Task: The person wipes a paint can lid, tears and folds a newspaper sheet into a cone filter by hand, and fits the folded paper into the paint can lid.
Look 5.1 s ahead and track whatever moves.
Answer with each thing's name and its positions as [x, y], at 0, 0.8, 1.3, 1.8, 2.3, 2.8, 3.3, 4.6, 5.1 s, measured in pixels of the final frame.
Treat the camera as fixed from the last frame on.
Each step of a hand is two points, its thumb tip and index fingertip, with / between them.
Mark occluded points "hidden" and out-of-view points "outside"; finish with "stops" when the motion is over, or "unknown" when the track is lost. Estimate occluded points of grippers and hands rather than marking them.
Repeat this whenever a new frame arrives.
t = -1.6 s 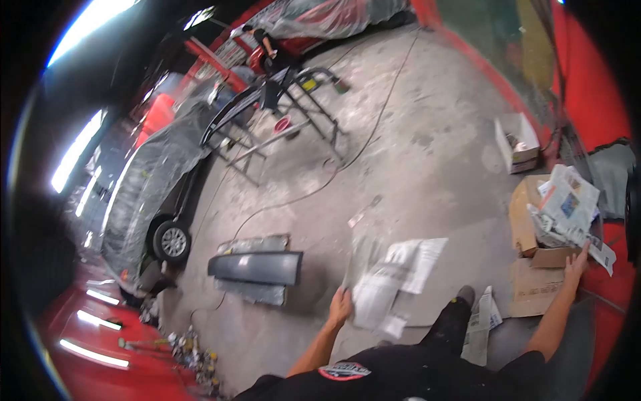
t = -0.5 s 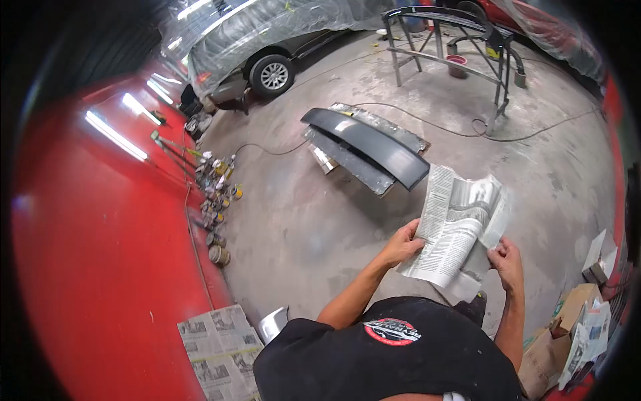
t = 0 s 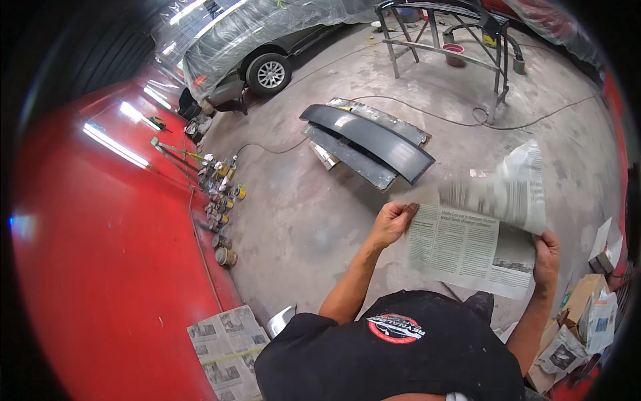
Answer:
newspaper sheet: [476, 231] [459, 242] [465, 241] [429, 271] [434, 281] [439, 270] [390, 203] [521, 189] [340, 214]
left hand: [414, 206]/[420, 209] [382, 209]/[390, 189] [440, 241]/[449, 234] [447, 256]/[447, 247] [454, 253]/[451, 247] [444, 240]/[436, 233] [373, 199]/[372, 204] [498, 189]/[495, 185] [316, 224]/[318, 217]
right hand: [534, 234]/[528, 224] [523, 244]/[528, 216] [506, 231]/[504, 195] [464, 251]/[464, 248] [469, 256]/[477, 259] [493, 255]/[497, 253] [554, 310]/[562, 309] [533, 184]/[526, 185] [350, 208]/[344, 207]

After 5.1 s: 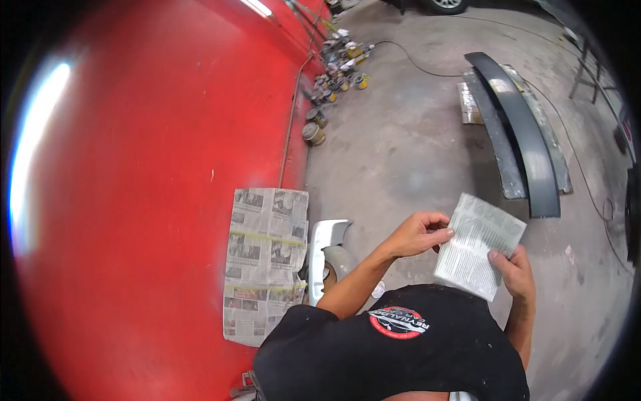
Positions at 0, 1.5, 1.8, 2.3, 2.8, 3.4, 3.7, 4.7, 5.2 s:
newspaper sheet: [479, 247] [380, 29] [378, 20] [376, 8] [392, 4] [402, 4] [404, 4] stops
left hand: [450, 235]/[456, 223] [361, 17]/[367, 16] [366, 9]/[368, 7] [368, 2]/[373, 1] [388, 2]/[393, 2] [396, 6]/[399, 3] [400, 6]/[403, 4] [404, 5]/[404, 1] [408, 10]/[407, 9]
right hand: [492, 254]/[486, 242] [402, 36]/[398, 35] [395, 26]/[394, 24] [379, 4]/[380, 7] [389, 1]/[393, 4] outside outside outside outside

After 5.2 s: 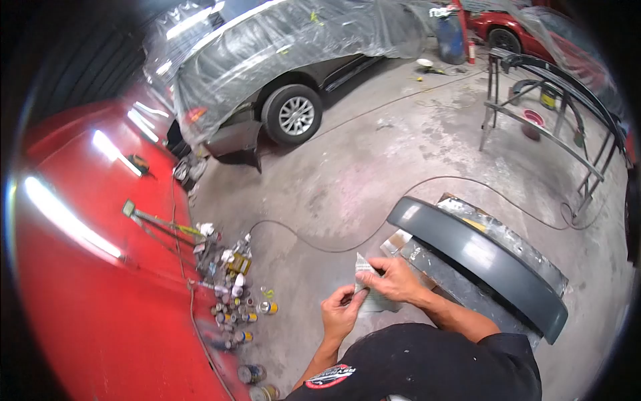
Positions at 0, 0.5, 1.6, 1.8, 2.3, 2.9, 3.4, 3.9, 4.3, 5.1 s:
newspaper sheet: [370, 288] [369, 296] [338, 302] [341, 304] [357, 307] [367, 308] [333, 307] [330, 283] [343, 297] [335, 305]
left hand: [368, 293]/[363, 288] [354, 270]/[362, 258] [302, 279]/[313, 274] [319, 284]/[331, 280] [352, 289]/[343, 274] [315, 281]/[320, 266] [300, 277]/[312, 270] [281, 281]/[288, 271] [294, 286]/[304, 275] [285, 280]/[299, 269]
right hand: [365, 268]/[368, 267] [362, 286]/[361, 275] [369, 300]/[368, 309] [369, 304]/[369, 302] [360, 292]/[367, 297] [364, 291]/[370, 296] [361, 300]/[367, 302] [362, 287]/[360, 271] [357, 293]/[349, 281] [352, 314]/[337, 297]

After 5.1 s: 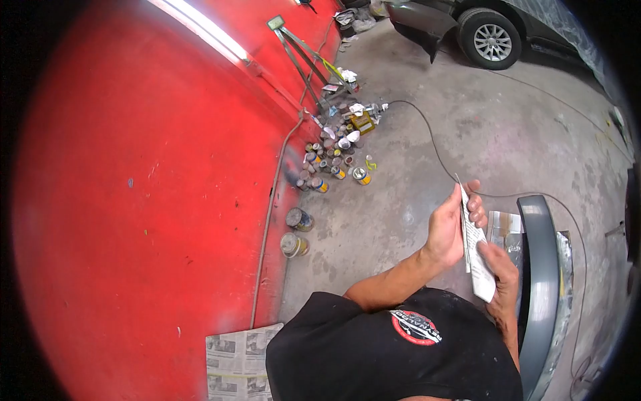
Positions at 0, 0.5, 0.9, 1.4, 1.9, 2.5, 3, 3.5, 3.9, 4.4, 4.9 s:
newspaper sheet: [476, 249] [472, 239] [473, 229] [469, 235] [467, 241] [475, 240] [475, 242] [474, 239] [481, 249] [484, 253] [484, 279]
left hand: [454, 183]/[476, 186] [464, 208]/[474, 213] [465, 224]/[478, 219] [455, 229]/[469, 214] [443, 222]/[457, 217] [463, 235]/[474, 225] [462, 233]/[470, 224] [458, 234]/[468, 222] [464, 241]/[469, 232] [471, 242]/[474, 214] [472, 245]/[479, 222]
right hand: [476, 268]/[482, 242] [470, 258]/[479, 248] [490, 251]/[488, 240] [482, 259]/[484, 247] [482, 261]/[487, 253] [479, 251]/[484, 240] [480, 254]/[484, 243] [481, 252]/[485, 244] [479, 252]/[484, 241] [481, 247]/[483, 241] [480, 253]/[479, 250]

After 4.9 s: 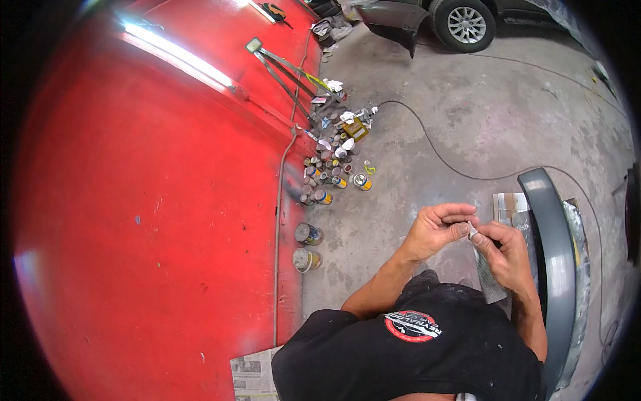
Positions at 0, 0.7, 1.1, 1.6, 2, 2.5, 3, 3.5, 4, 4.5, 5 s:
newspaper sheet: [485, 263] [469, 226] [475, 245] [479, 260] [453, 234] [466, 225] [497, 263] [543, 255] [490, 260] [489, 210] [475, 243]
left hand: [467, 230]/[471, 206] [457, 214]/[456, 196] [462, 225]/[469, 211] [462, 221]/[462, 209] [423, 190]/[421, 174] [460, 212]/[465, 212] [497, 248]/[493, 255] [462, 234]/[465, 231] [495, 245]/[482, 254] [480, 223]/[483, 212] [466, 232]/[474, 222]
right hand: [476, 237]/[475, 234] [476, 231]/[475, 224] [477, 233]/[474, 226] [472, 228]/[473, 226] [472, 246]/[473, 244] [479, 246]/[479, 243] [516, 217]/[511, 217] [567, 204]/[562, 215] [567, 199]/[562, 197] [498, 228]/[505, 218] [479, 244]/[482, 233]

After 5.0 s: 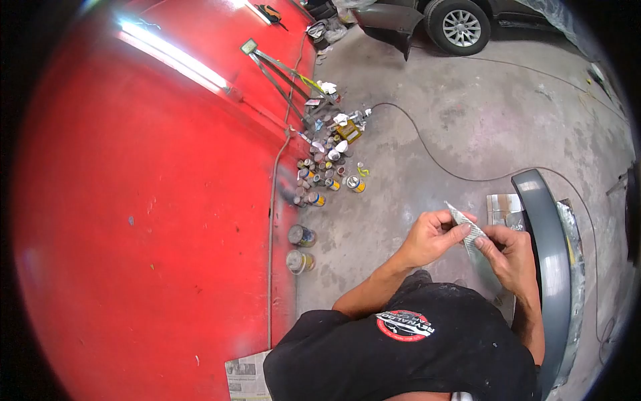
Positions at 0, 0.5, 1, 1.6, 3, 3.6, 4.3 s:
newspaper sheet: [474, 241] [480, 256] [479, 240] [464, 209] [467, 204] [460, 210] [456, 248]
left hand: [465, 230]/[473, 220] [456, 207]/[456, 188] [464, 211]/[467, 198] [459, 208]/[444, 195] [462, 215]/[470, 193] [447, 215]/[457, 202] [455, 219]/[461, 206]
right hand: [478, 241]/[481, 231] [482, 244]/[481, 242] [478, 221]/[476, 217] [472, 227]/[477, 215] [487, 229]/[490, 220] [478, 233]/[479, 220] [476, 231]/[486, 199]

